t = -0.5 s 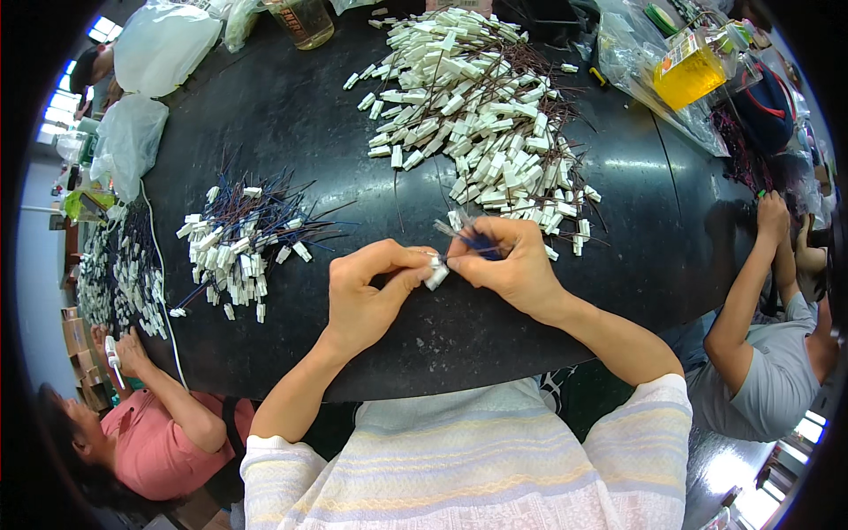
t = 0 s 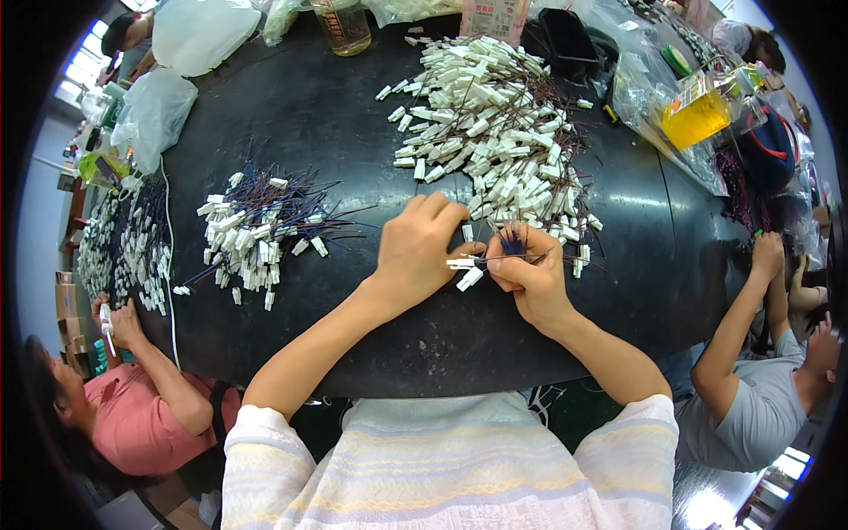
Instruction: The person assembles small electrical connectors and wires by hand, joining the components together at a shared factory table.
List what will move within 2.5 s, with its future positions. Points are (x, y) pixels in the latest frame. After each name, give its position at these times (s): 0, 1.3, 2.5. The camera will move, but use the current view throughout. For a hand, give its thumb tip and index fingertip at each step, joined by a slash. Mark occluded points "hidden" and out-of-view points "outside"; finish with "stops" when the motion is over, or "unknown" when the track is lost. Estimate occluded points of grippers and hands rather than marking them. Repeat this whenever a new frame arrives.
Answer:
bunch of blue wires: (513, 246) (485, 263) (491, 236)
white connector with wires: (470, 278) (451, 281) hidden
white connector with wires: (461, 264) (444, 272) hidden
left hand: (464, 237)/(464, 216) (433, 275)/(440, 262) (377, 177)/(396, 162)
right hand: (492, 261)/(497, 261) (468, 277)/(465, 272) (487, 242)/(476, 248)

